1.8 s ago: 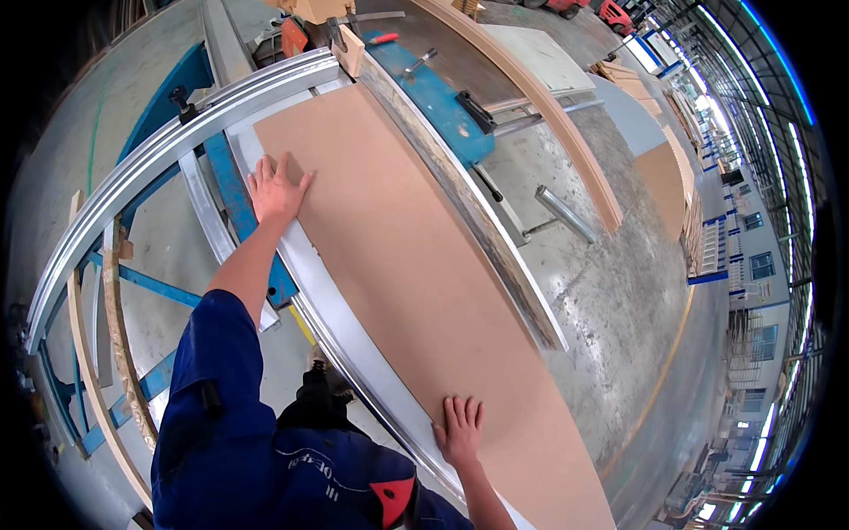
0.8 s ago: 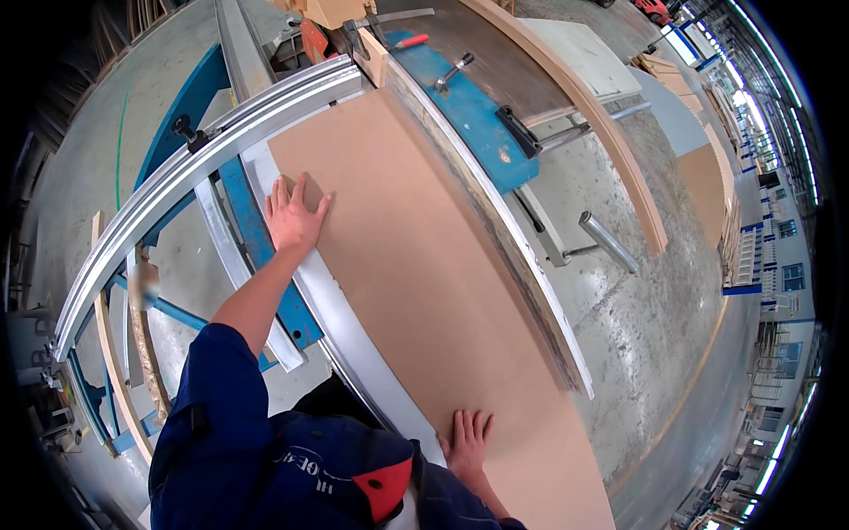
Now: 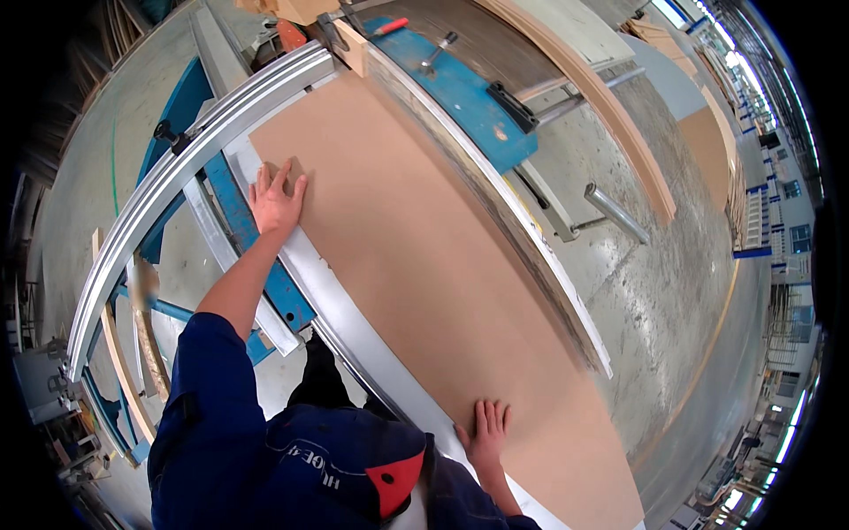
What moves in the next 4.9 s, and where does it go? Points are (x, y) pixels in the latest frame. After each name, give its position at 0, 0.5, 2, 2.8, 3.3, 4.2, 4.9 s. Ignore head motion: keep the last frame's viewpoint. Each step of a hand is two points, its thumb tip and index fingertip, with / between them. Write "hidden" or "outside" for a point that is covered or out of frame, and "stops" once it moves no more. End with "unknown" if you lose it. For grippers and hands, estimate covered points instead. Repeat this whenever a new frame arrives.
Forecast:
long brown MDF board: (444, 289) (435, 280) (484, 301) (507, 346) (521, 365) (545, 406) (564, 429)
silver sliding saw table with crosscut fence and blue frame: (356, 334) (358, 331) (382, 354) (439, 407) (463, 427) (498, 465) (515, 480)
left hand: (304, 180)/(286, 163) (301, 176)/(285, 160) (448, 333)/(437, 296) (429, 314)/(420, 282) (451, 331)/(439, 300) (512, 409)/(515, 388) (566, 468)/(567, 452)
right hand: (452, 424)/(477, 400) (459, 423)/(484, 398) (442, 389)/(462, 361) (529, 469)/(548, 447) (521, 460)/(541, 439) (571, 498)/(587, 482) (558, 491)/(572, 477)

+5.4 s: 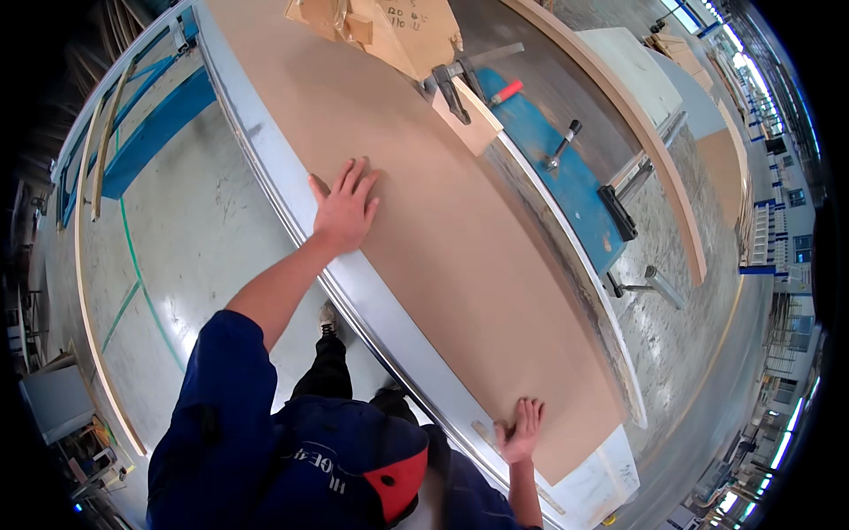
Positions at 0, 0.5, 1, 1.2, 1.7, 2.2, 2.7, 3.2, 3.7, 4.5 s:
long brown MDF board: (391, 172) (415, 207) (436, 223) (401, 186) (373, 165) (344, 144) (320, 115) (299, 71) (266, 58) (270, 97)
silver sliding saw table with crosscut fence and blue frame: (316, 232) (410, 357) (526, 444) (454, 408) (329, 232) (301, 184) (279, 138) (252, 99) (190, 60) (279, 22)
left hand: (374, 202)/(377, 177) (408, 260)/(403, 229) (458, 309)/(459, 280) (429, 277)/(431, 249) (296, 194)/(283, 216) (271, 157)/(265, 188) (252, 126)/(247, 157) (237, 109)/(229, 136) (234, 104)/(225, 124) (221, 89)/(229, 102)
right hand: (497, 424)/(520, 402) (467, 393)/(490, 369) (497, 415)/(510, 398) (492, 410)/(502, 394) (452, 357)/(460, 336) (414, 312)/(421, 290) (373, 262)/(380, 239) (338, 217)/(348, 195) (319, 201)/(351, 184) (399, 339)/(402, 372)

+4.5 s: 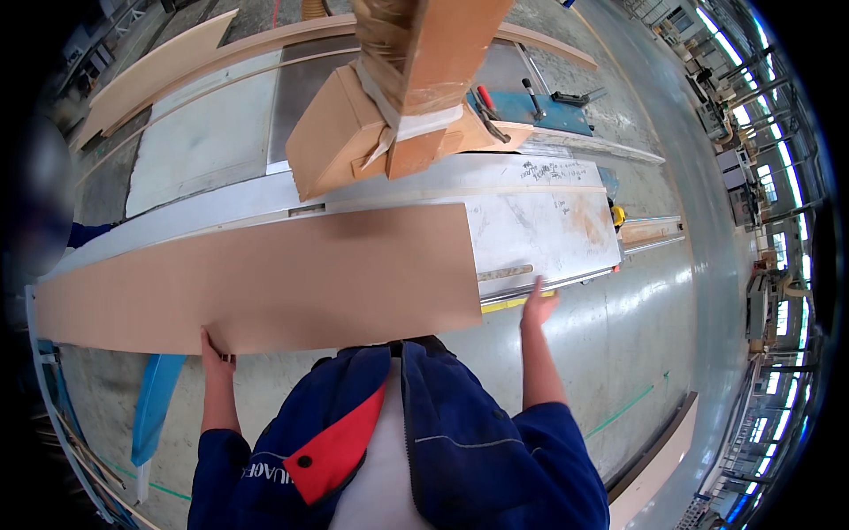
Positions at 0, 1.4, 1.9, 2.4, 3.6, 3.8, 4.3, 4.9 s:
long brown MDF board: (239, 285) (277, 274) (293, 274) (345, 268) (452, 242) (474, 243) (495, 237) (519, 232)
silver sliding saw table with crosscut fence and blue frame: (259, 199) (397, 184) (384, 185) (414, 183) (508, 284) stops
left hand: (200, 328)/(214, 329) (206, 309)/(218, 309) (236, 313)/(246, 320) (338, 316)/(327, 316) (481, 364)/(479, 368) (470, 361)/(468, 361) (473, 387)/(471, 389) (462, 381)/(463, 383)
right hand: (533, 275)/(548, 289) (559, 258)/(549, 283) (572, 252)/(565, 275) (588, 253)/(602, 255) (520, 279)/(516, 251) (531, 277)/(528, 246) unknown

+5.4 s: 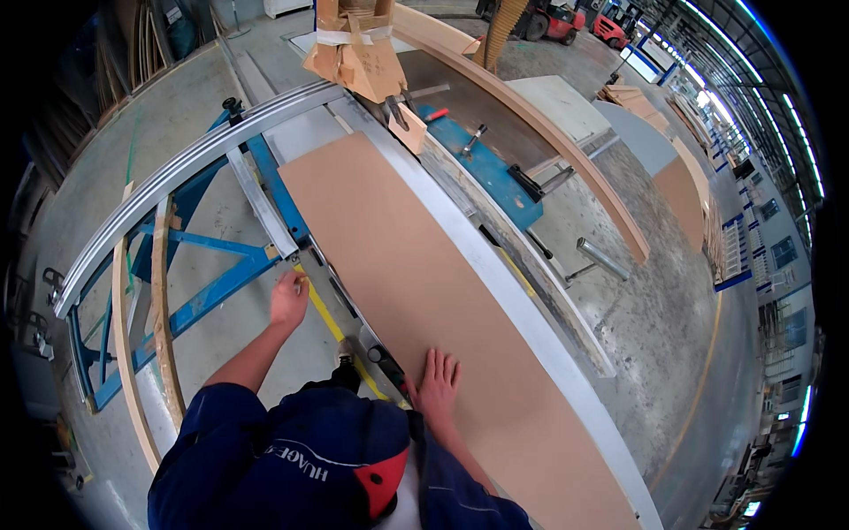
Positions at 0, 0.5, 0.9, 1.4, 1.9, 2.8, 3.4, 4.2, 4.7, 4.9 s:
long brown MDF board: (431, 311) (429, 303) (436, 311) (448, 293) (447, 290) (453, 282) (460, 283) (449, 270) (444, 260) (443, 250)
silver sliding saw table with crosscut fence and blue frame: (494, 278) (494, 278) (494, 278) (494, 278) (494, 278) (494, 278) (494, 278) (378, 268) (377, 251) (372, 242)
left hand: (304, 283)/(303, 279) (347, 219)/(337, 196) unknown
right hand: (406, 377)/(435, 352) (425, 418)/(452, 390) (442, 418)/(468, 387) (451, 408)/(477, 378) (458, 402)/(483, 373) (463, 391)/(488, 364) (474, 415)/(497, 387) (478, 411)/(496, 384) (480, 395)/(498, 369) (475, 385)/(491, 356)

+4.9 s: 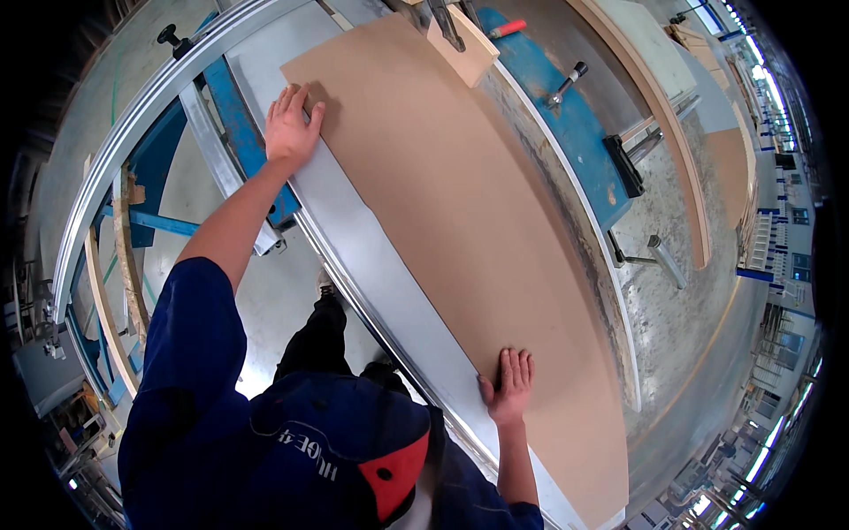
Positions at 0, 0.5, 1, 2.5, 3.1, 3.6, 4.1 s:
long brown MDF board: (480, 223) (495, 233) (508, 249) (511, 242) (512, 250) stops
silver sliding saw table with crosscut fence and blue frame: (378, 272) (375, 269) (426, 301) (426, 284) (422, 290) (435, 299) (440, 305)
left hand: (319, 106)/(303, 85) (451, 255)/(448, 218) (436, 210)/(442, 181) (489, 276)/(493, 250) (482, 268)/(484, 241) (495, 289)/(497, 265) (469, 258)/(469, 235)
right hand: (480, 376)/(505, 350) (444, 304)/(461, 276) (523, 393)/(536, 377) (538, 384)/(551, 369) (515, 352)/(530, 334) (545, 385)/(557, 373) (545, 376)/(558, 361)

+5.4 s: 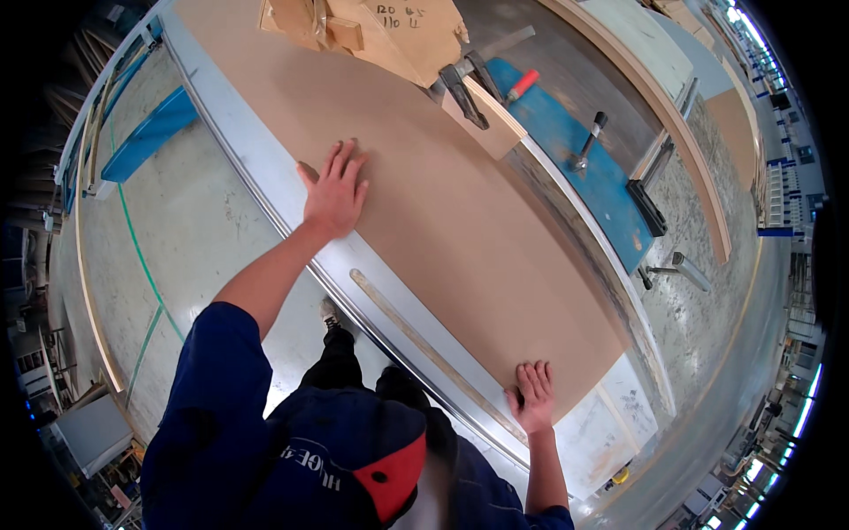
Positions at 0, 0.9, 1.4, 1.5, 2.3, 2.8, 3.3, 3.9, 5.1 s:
long brown MDF board: (378, 159) (318, 106) (295, 86) (288, 84) (258, 39) (236, 61) (236, 76) (261, 108) (311, 136)
silver sliding saw table with crosscut fence and blue frame: (299, 212) (257, 151) (246, 121) (244, 118) (218, 80) (195, 67) (195, 67) (286, 24) (381, 91)
left hand: (360, 182)/(360, 159) (364, 186)/(357, 161) (266, 133)/(260, 117) (261, 127)/(256, 112) (236, 94)/(235, 84) (211, 89)/(205, 92) (208, 96)/(212, 103) (206, 70)/(213, 88) (218, 77)/(231, 92)
right hand: (506, 391)/(519, 367) (408, 279)/(419, 252) (347, 213)/(358, 187) (339, 203)/(350, 177) (290, 143)/(302, 120) (230, 177)/(249, 144) (244, 217)/(257, 175) (422, 344)/(394, 336) (484, 402)/(448, 392)

